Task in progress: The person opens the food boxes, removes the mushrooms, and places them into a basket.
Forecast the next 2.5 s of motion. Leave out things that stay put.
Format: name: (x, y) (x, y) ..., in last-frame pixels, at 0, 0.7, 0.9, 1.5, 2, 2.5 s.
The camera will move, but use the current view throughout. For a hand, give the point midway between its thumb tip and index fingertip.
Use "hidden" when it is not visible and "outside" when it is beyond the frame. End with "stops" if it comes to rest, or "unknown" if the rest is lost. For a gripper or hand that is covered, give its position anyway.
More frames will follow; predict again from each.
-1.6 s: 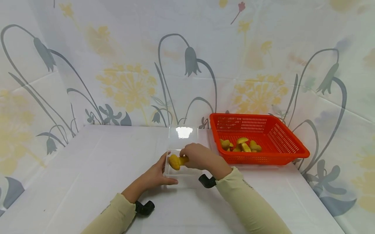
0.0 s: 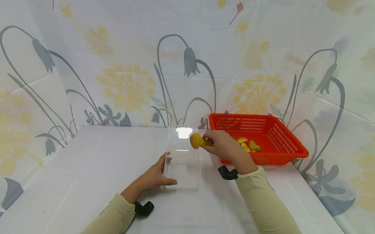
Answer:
yellow mushroom: (199, 141) (214, 134) (217, 132) (226, 133) (231, 135) (232, 137)
right hand: (203, 145) (218, 138) (221, 138) (231, 138) (234, 140) (236, 143)

